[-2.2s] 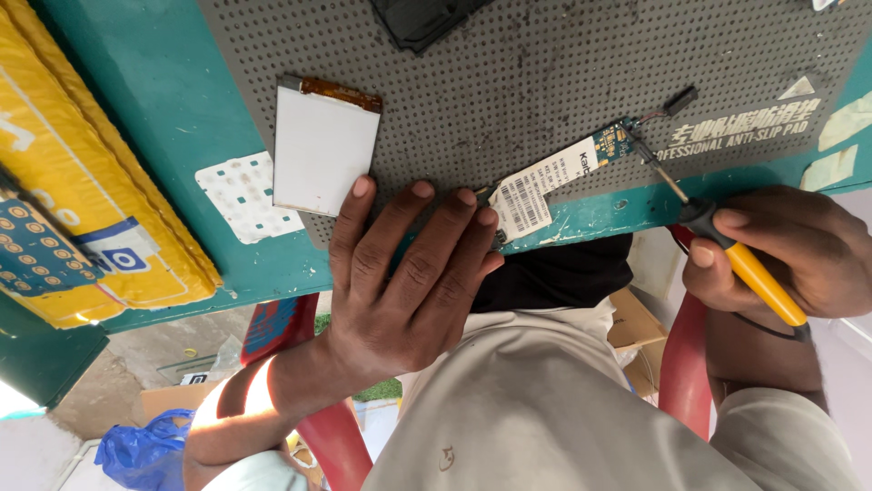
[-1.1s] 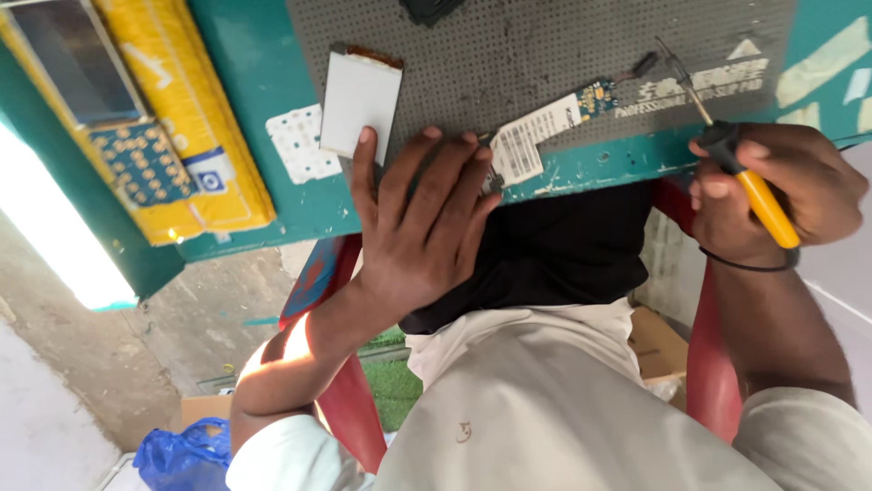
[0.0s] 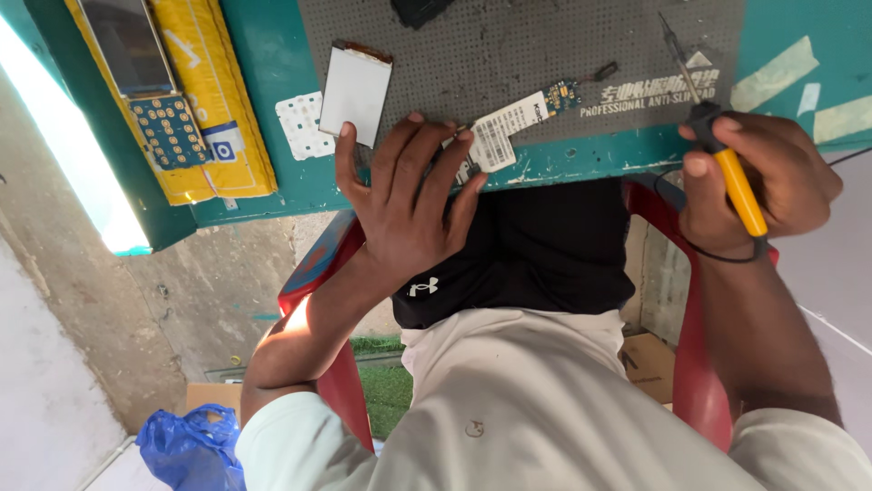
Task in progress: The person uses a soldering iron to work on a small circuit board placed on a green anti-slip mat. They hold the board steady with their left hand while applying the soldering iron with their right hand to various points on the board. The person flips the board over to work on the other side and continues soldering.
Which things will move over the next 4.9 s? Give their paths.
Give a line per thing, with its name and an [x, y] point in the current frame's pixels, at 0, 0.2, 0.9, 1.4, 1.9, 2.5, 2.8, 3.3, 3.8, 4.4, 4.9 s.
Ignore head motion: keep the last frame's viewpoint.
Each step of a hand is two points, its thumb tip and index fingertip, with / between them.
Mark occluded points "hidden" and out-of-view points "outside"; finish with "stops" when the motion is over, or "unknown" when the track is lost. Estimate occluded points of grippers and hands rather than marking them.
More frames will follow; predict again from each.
yellow-handled soldering iron: [714, 136] [711, 128] [700, 162] [698, 172] [690, 166] [707, 158] [688, 147] [689, 151] [697, 154] [692, 149] [708, 145]
green phone circuit board with white label: [489, 142] [490, 139] [492, 129] [495, 130] [492, 130] [504, 121] [490, 120] [468, 112] [490, 91] [474, 129] [469, 121]
left hand: [481, 172]/[463, 135] [483, 169]/[464, 135] [482, 164]/[464, 131] [488, 169]/[467, 133] [485, 171]/[464, 135] [503, 164]/[469, 127] [491, 160]/[458, 127] [466, 149]/[439, 121] [457, 122]/[467, 82] [452, 157]/[442, 120] [449, 148]/[428, 103]
right hand: [675, 131]/[720, 101] [676, 134]/[723, 100] [676, 171]/[717, 146] [680, 188]/[713, 151] [667, 178]/[704, 149] [681, 164]/[717, 141] [668, 151]/[702, 132] [663, 156]/[705, 136] [673, 165]/[709, 140] [672, 158]/[709, 131] [688, 161]/[721, 134]

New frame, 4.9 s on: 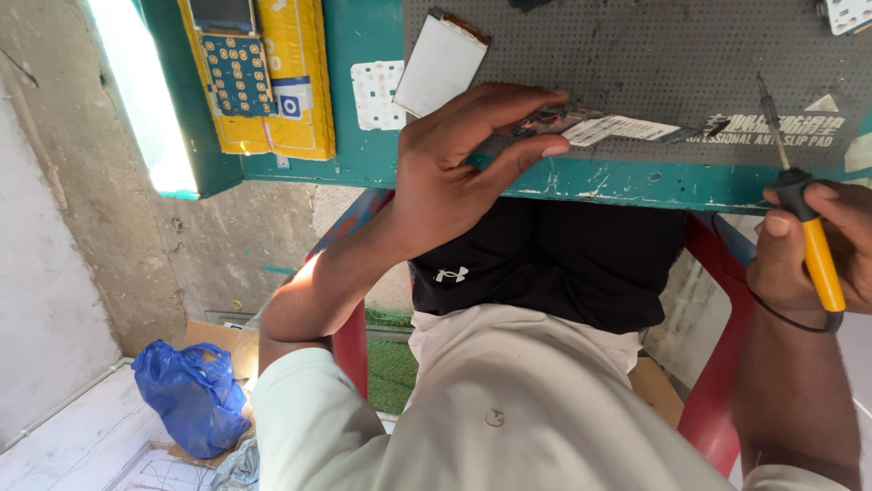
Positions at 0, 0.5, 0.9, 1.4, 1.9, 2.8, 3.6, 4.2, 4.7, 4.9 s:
yellow-handled soldering iron: [801, 205] [802, 202] [810, 203] [812, 205] [809, 207] hidden hidden outside [765, 209] [768, 196]
green phone circuit board with white label: [589, 127] [582, 125] [584, 127] [580, 75] [580, 70] [625, 164] [637, 158] [652, 130] [646, 107] [659, 91]
left hand: [555, 150]/[551, 98] [549, 143]/[549, 88] [539, 128]/[537, 97] [517, 117]/[526, 88] [527, 131]/[537, 106] [537, 218]/[570, 199] [569, 212]/[586, 185] [611, 94]/[644, 79] [620, 58]/[644, 34] [606, 56]/[617, 34]
right hand: [774, 216]/[819, 195] [773, 211]/[820, 189] [778, 210]/[822, 185] [780, 214]/[825, 191] [778, 216]/[823, 193] outside/[865, 220] outside/[844, 247] outside [741, 208]/[795, 185] [734, 207]/[791, 181]

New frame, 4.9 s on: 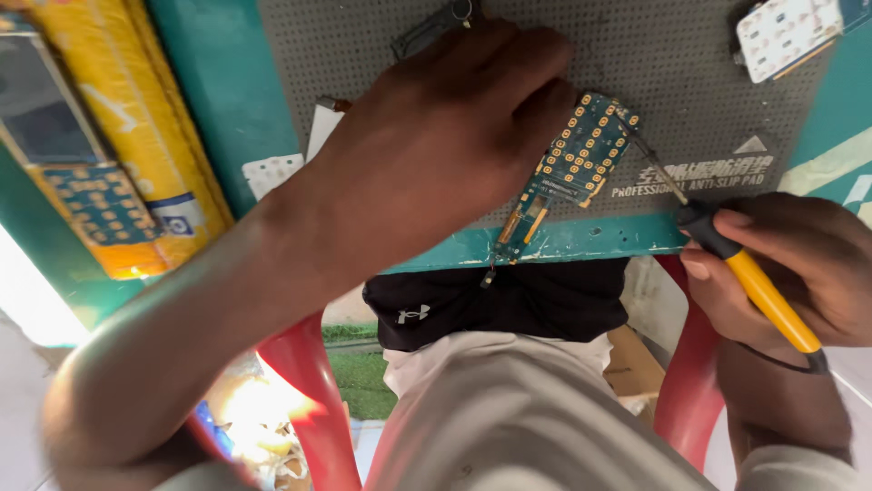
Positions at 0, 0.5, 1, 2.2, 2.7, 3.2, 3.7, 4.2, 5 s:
yellow-handled soldering iron: [717, 239] [681, 255] [674, 245] [673, 246] [672, 246] [676, 250] [675, 251] [675, 252] [683, 257]
left hand: [516, 138]/[524, 117] [516, 126]/[508, 113] [509, 123]/[513, 88] [518, 111]/[514, 86] [523, 90]/[500, 88] [495, 95]/[474, 102] [505, 106]/[479, 105] [498, 115]/[489, 101] [498, 103]/[497, 87]
right hand: [684, 251]/[738, 223] [661, 261]/[702, 229] [651, 244]/[691, 228] [650, 256]/[689, 232] [646, 255]/[686, 234] [653, 261]/[691, 236] [652, 260]/[691, 234] [650, 263]/[686, 232] [661, 276]/[696, 241]

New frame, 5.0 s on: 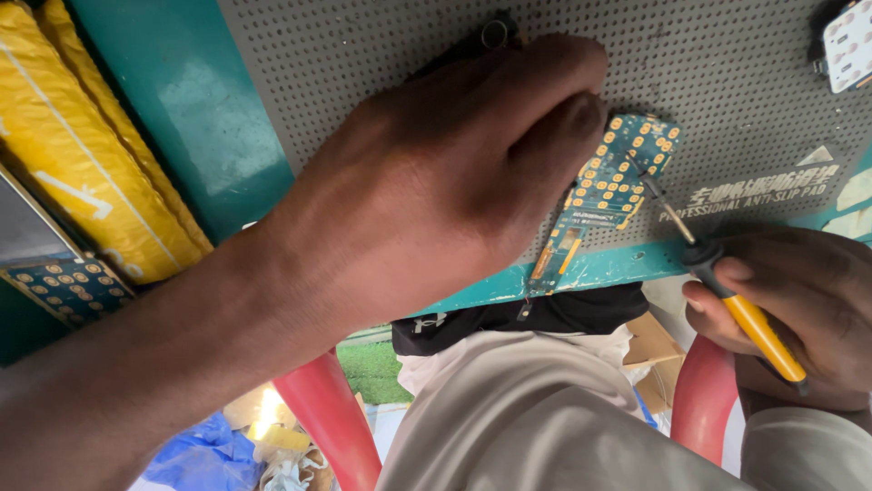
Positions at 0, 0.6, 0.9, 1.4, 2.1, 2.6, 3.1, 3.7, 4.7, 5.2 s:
yellow-handled soldering iron: [715, 278] [742, 269] [705, 243] [714, 241] stops
green phone circuit board with white label: [608, 188] [608, 188] [620, 196] [626, 199] [629, 201] [629, 200] [631, 202] stops
thin red wire: hidden hidden hidden [606, 149] [611, 148] [607, 143] [606, 139] [604, 139] [610, 141] [619, 135]
left hand: [530, 163]/[531, 151] [544, 174]/[545, 163] [539, 170]/[536, 166] [502, 156]/[510, 150] [525, 147]/[529, 141] [504, 141]/[527, 136] [504, 138]/[526, 135] [505, 136]/[521, 132] [516, 139]/[526, 133] [517, 146]/[520, 134]
right hand: [690, 293]/[732, 266] [642, 312]/[682, 272] [610, 295]/[660, 250] [613, 276]/[661, 245] [619, 278]/[666, 245] [625, 281]/[669, 244] [627, 280]/[674, 244] [627, 280]/[672, 242] [628, 280]/[673, 240] [627, 282]/[677, 251]

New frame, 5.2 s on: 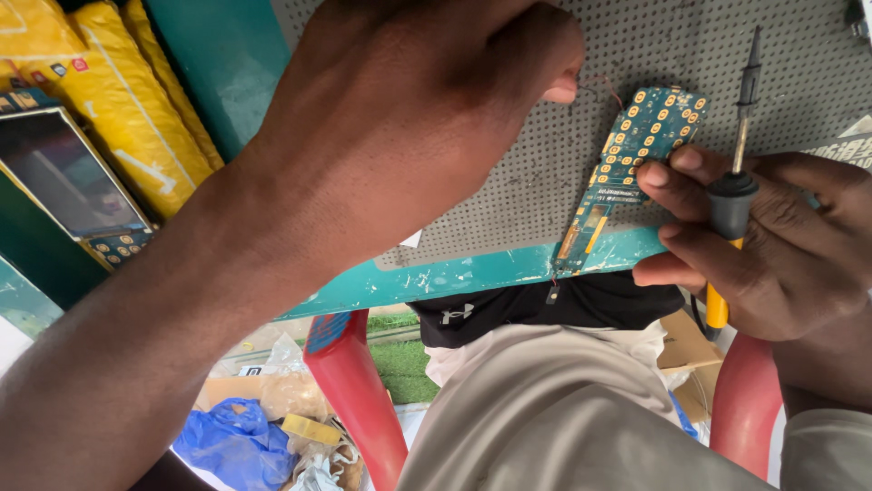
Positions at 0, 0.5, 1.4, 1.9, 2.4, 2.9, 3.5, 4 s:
yellow-handled soldering iron: [730, 206] [726, 208] [730, 209] [725, 209] [726, 210] [773, 260] [728, 253] [726, 255]
thin red wire: [602, 85] [597, 97] [589, 117] [588, 106] [592, 95] hidden hidden hidden
left hand: [507, 102]/[508, 88] [509, 107]/[505, 93] [535, 113]/[507, 94] [533, 95]/[503, 79] [536, 97]/[502, 83] [531, 114]/[499, 101] [533, 114]/[501, 95] [538, 110]/[496, 93]
right hand: [638, 257]/[689, 224] [634, 260]/[687, 226] [635, 259]/[688, 227] [630, 261]/[688, 227] [631, 265]/[686, 229] [686, 294]/[706, 259] [704, 267]/[734, 243] [717, 269]/[738, 254]

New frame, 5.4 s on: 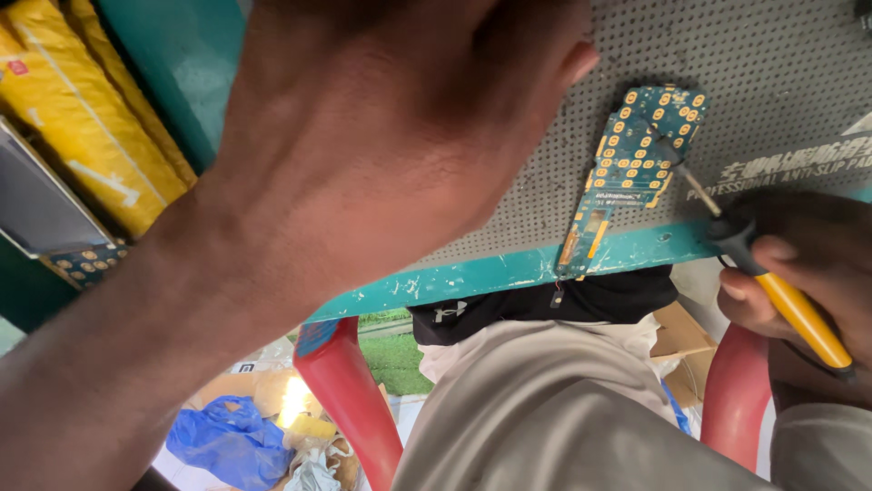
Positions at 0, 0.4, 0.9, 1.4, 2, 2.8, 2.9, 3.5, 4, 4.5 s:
yellow-handled soldering iron: [745, 255] hidden hidden hidden [735, 286] [741, 289] [744, 290] [738, 284] stops
green phone circuit board with white label: [634, 168] [638, 164] [683, 181] [670, 166] [694, 118] [668, 115] [671, 113] [653, 115] stops
left hand: [510, 97]/[501, 57] [540, 161]/[603, 96] [599, 205]/[646, 109] [560, 171]/[650, 83] [539, 169]/[583, 80] [532, 103]/[579, 53] [533, 101]/[576, 55] [550, 95]/[592, 48] [558, 93]/[595, 50] [557, 93]/[594, 51]
right hand: [714, 263]/[739, 258] [740, 223]/[767, 219] [768, 218]/[803, 211] [764, 231]/[801, 223] [723, 301]/[751, 292] [717, 302]/[753, 290] [719, 304]/[753, 292] [710, 297]/[754, 285] [710, 303]/[756, 286] [708, 295]/[752, 282]

